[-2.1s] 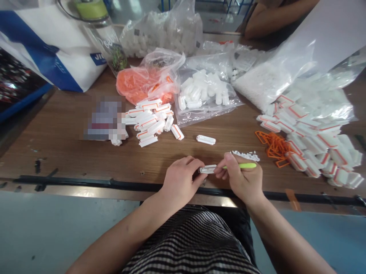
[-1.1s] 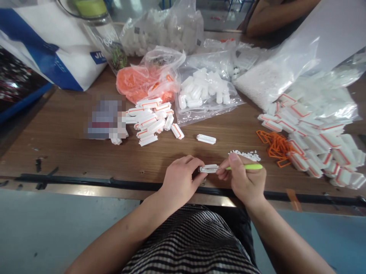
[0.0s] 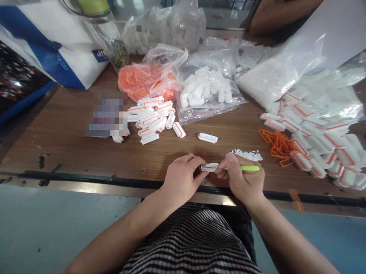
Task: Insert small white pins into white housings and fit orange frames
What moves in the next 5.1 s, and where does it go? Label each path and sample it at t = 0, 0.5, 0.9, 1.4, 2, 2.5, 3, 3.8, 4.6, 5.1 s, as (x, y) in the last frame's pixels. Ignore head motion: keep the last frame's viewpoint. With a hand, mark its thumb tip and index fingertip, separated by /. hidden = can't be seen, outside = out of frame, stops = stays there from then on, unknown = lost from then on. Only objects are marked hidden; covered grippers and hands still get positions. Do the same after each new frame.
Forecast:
green-handled needle tool: (242, 168) (249, 168) (244, 165) (251, 168) (250, 166) (253, 167) (247, 165) (255, 168) (248, 166) (245, 170)
right hand: (227, 156)/(219, 173) (235, 154)/(222, 172) (231, 153)/(220, 169) (235, 153)/(222, 171) (237, 153)/(225, 170) (239, 153)/(224, 171) (235, 151)/(223, 168) (239, 153)/(225, 170) (236, 151)/(224, 168) (231, 156)/(221, 171)

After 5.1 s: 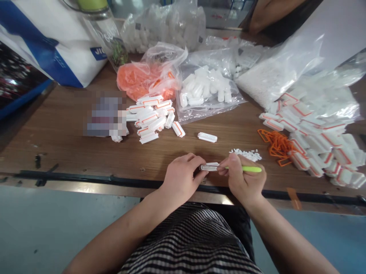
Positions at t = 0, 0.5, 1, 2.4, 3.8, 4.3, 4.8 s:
green-handled needle tool: (244, 169) (254, 166) (247, 169) (248, 165) stops
right hand: (231, 155)/(221, 171) (240, 152)/(225, 168) (233, 154)/(223, 169) (236, 151)/(225, 167) stops

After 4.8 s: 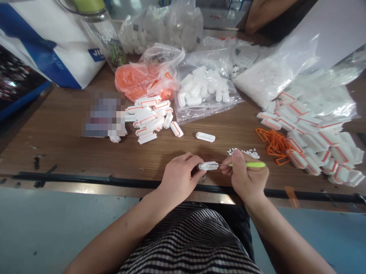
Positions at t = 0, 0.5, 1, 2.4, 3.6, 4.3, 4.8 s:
green-handled needle tool: (247, 164) (252, 163) (251, 165) (253, 168) (252, 168) (249, 168) (255, 169)
right hand: (235, 151)/(224, 167) (241, 149)/(228, 165) (239, 151)/(226, 166) (239, 152)/(226, 167) (240, 152)/(226, 167) (236, 154)/(224, 169) (245, 153)/(229, 167)

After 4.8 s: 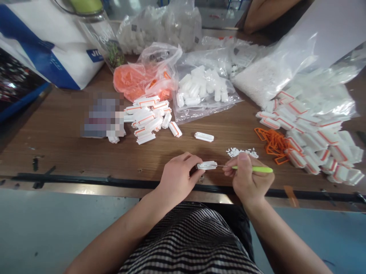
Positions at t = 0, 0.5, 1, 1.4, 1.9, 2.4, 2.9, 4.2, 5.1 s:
green-handled needle tool: (253, 169) (243, 171) (247, 165) (253, 165) (252, 169) (252, 166) (250, 168) (251, 169) (255, 166)
right hand: (243, 152)/(228, 167) (229, 157)/(221, 171) (234, 151)/(224, 168) (242, 150)/(228, 166) (237, 153)/(225, 169) (240, 151)/(226, 167) (238, 152)/(226, 168) (237, 153)/(225, 169) (243, 150)/(229, 166)

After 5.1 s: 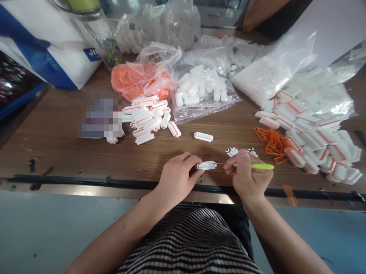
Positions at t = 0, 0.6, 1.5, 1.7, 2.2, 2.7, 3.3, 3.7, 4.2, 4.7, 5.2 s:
right hand: (242, 150)/(228, 166) (242, 150)/(227, 166) (241, 149)/(228, 166) (240, 149)/(228, 166) (241, 152)/(227, 168) (235, 153)/(226, 169) (238, 150)/(227, 168) (236, 149)/(225, 166) (238, 148)/(226, 165) (237, 147)/(225, 164) (241, 149)/(229, 167)

